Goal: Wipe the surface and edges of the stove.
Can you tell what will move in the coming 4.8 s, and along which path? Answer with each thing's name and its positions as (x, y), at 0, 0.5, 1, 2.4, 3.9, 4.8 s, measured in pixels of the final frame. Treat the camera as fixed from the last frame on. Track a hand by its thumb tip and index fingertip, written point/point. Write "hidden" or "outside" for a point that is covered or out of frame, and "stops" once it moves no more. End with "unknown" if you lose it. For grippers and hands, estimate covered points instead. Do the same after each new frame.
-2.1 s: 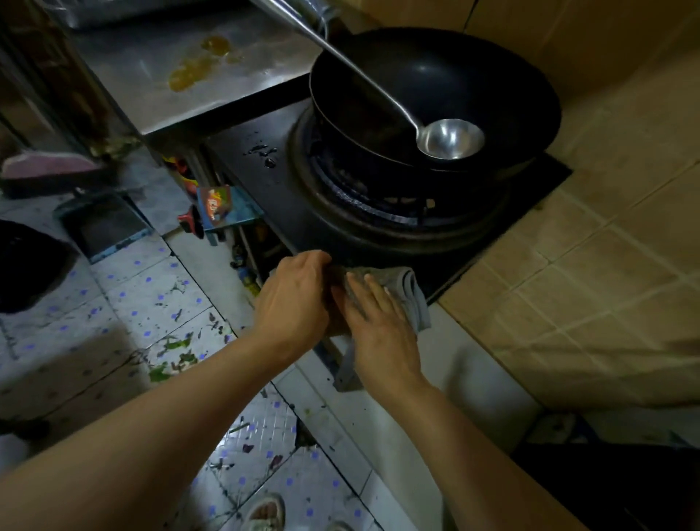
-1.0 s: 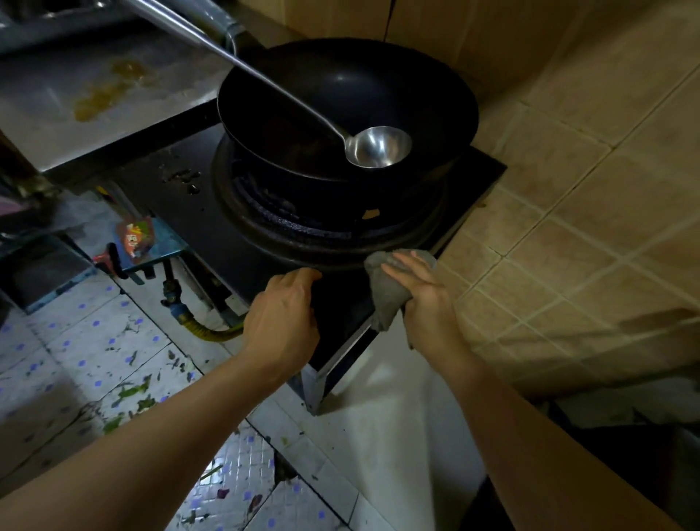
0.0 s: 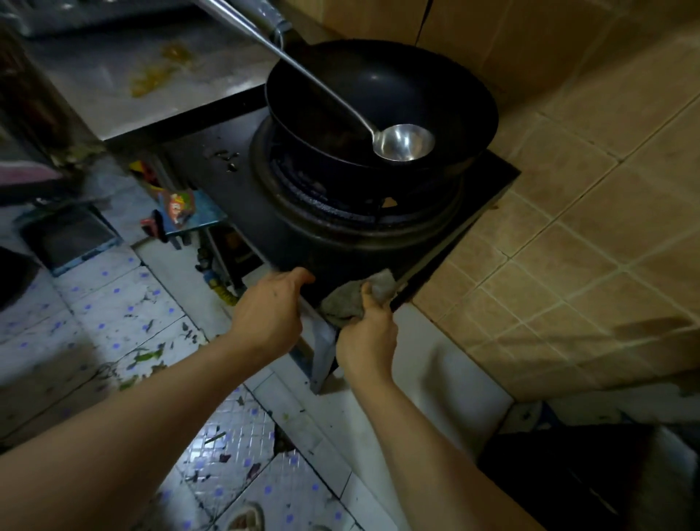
gray cleaning cloth: (355, 298) (275, 367) (234, 261) (208, 162) (260, 111) (243, 120)
left hand: (287, 302)/(309, 268) (223, 337)/(250, 297) (79, 286)/(119, 241) (151, 145)/(169, 128) (188, 103)/(206, 86) (171, 123)/(189, 103)
right hand: (354, 314)/(362, 278) (299, 370)/(288, 338) (242, 272)/(237, 229) (187, 167)/(206, 143) (261, 105)/(279, 97) (246, 120)/(264, 103)

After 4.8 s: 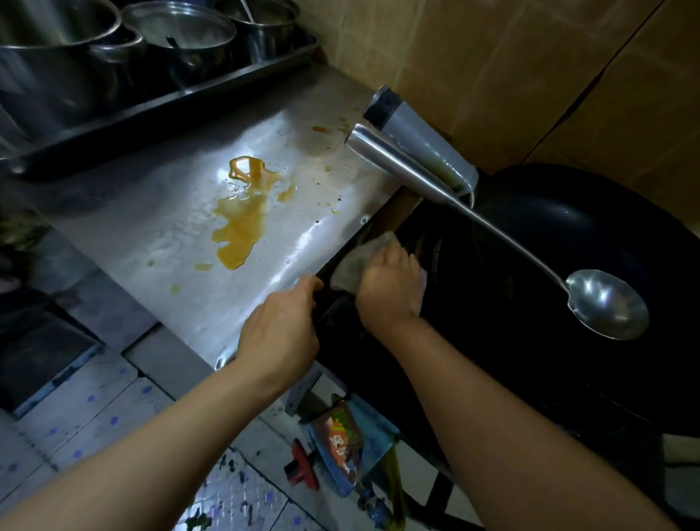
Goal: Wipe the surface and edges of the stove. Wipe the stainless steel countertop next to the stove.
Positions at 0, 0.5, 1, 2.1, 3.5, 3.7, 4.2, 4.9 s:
gray cleaning cloth: (366, 266) (329, 310) (317, 335) (402, 403) (387, 419) (309, 379) (148, 258) (231, 102)
left hand: (303, 312)/(318, 272) (273, 339)/(287, 297) (274, 364)/(283, 313) (351, 397)/(362, 352) (281, 424)/(294, 369) (160, 385)/(168, 319) outside (133, 66)/(170, 52)
right hand: (377, 270)/(390, 241) (328, 303)/(326, 293) (324, 362)/(306, 342) (410, 432)/(409, 374) (433, 436)/(405, 385) (353, 396)/(328, 340) (207, 281)/(161, 214) (238, 116)/(246, 82)

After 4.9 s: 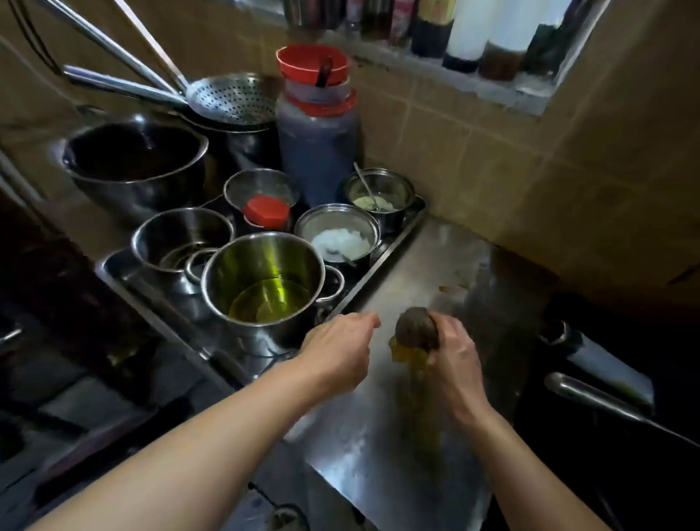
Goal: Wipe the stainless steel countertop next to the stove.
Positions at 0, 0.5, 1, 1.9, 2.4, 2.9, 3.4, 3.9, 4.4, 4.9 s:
gray cleaning cloth: (417, 330) (439, 327) (452, 415) (418, 375) (403, 342) (418, 369) (445, 434) (438, 477) (425, 389) (477, 360)
left hand: (364, 334)/(379, 308) (376, 323)/(392, 297) (360, 367)/(387, 347) (367, 351)/(385, 327) (366, 341)/(383, 313) (370, 354)/(390, 323) (364, 384)/(389, 363) (340, 397)/(371, 379) (358, 356)/(380, 327) (402, 326)/(413, 302)
right hand: (428, 346)/(425, 310) (451, 351)/(458, 319) (452, 439)/(486, 421) (419, 396)/(430, 367) (382, 342)/(391, 313) (393, 389)/(398, 353) (419, 451)/(432, 408) (403, 481)/(436, 448) (392, 390)/(405, 361) (447, 360)/(457, 335)

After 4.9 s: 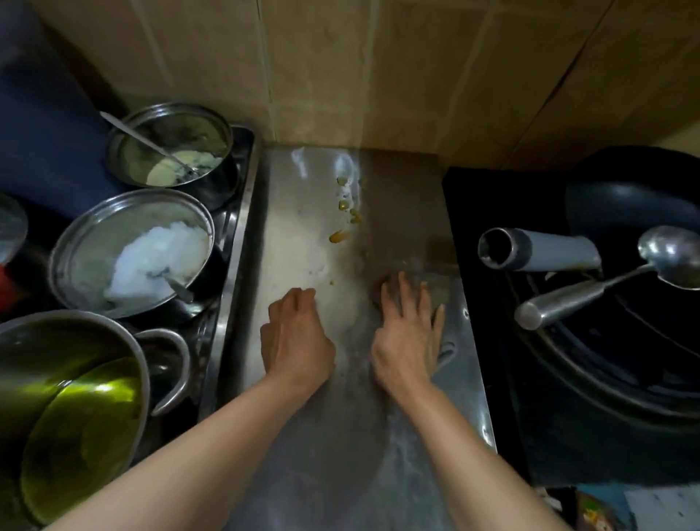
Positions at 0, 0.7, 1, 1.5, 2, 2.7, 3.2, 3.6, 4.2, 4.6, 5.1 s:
gray cleaning cloth: (413, 307) (376, 223) (383, 207) (338, 184) (379, 185) (360, 241) (324, 203) (338, 230) (337, 347) (349, 383) (359, 384)
left hand: (313, 323)/(310, 284) (295, 245)/(287, 216) (297, 221)/(292, 193) (297, 195)/(291, 176) (306, 199)/(302, 174) (289, 238)/(281, 208) (286, 266)/(268, 231) (285, 275)/(263, 245) (285, 335)/(269, 307) (272, 369)/(268, 325) (327, 364)/(323, 397)
right hand: (384, 327)/(379, 288) (357, 230)/(355, 198) (363, 216)/(368, 186) (327, 197)/(318, 165) (363, 196)/(360, 167) (346, 261)/(336, 234) (318, 220)/(304, 187) (335, 252)/(316, 219) (312, 385)/(284, 348) (379, 413)/(354, 352) (387, 372)/(366, 328)

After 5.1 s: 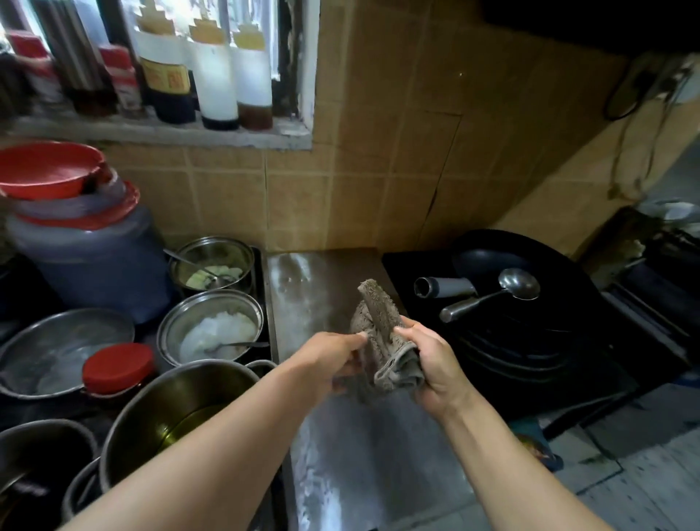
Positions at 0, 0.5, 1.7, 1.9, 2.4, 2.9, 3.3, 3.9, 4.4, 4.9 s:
gray cleaning cloth: (382, 342) (362, 341) (345, 309) (337, 288) (352, 282) (350, 283) (354, 282) (347, 299) (368, 280) (345, 269)
left hand: (366, 338)/(368, 350) (323, 319)/(328, 309) (331, 266)/(336, 259) (343, 252)/(348, 250) (302, 257)/(338, 282) (329, 295)/(325, 270) (335, 271)/(336, 274) (311, 299)/(302, 282) (306, 282)/(304, 263) (301, 285)/(296, 270)
right hand: (392, 331)/(378, 319) (381, 331)/(375, 320) (399, 329)/(385, 299) (359, 314)/(342, 285) (359, 252)/(358, 238) (367, 273)/(358, 251) (364, 250)/(367, 249) (320, 302)/(327, 285) (349, 270)/(351, 258) (335, 268)/(341, 247)

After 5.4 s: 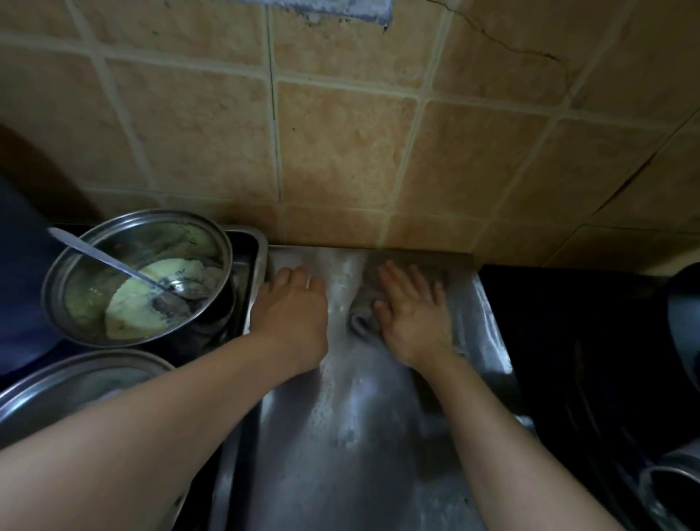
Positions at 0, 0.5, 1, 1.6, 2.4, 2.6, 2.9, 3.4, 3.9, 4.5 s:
gray cleaning cloth: (402, 304) (362, 295) (323, 288) (337, 314) (444, 330) (457, 321) (483, 412) (477, 393) outside (423, 410)
left hand: (318, 318)/(319, 269) (286, 347)/(256, 279) (273, 363)/(248, 295) (290, 375)/(249, 305) (372, 381)/(360, 307) (381, 399)/(370, 321) (388, 434)/(384, 371) (347, 490)/(346, 425) outside/(344, 480) (328, 520)/(321, 438)
right hand: (377, 297)/(382, 260) (331, 287)/(343, 252) (277, 296)/(273, 257) (293, 329)/(295, 283) (403, 318)/(417, 281) (421, 302)/(440, 271) (448, 393)/(475, 348) (428, 380)/(444, 333) outside/(403, 463) (383, 411)/(385, 356)

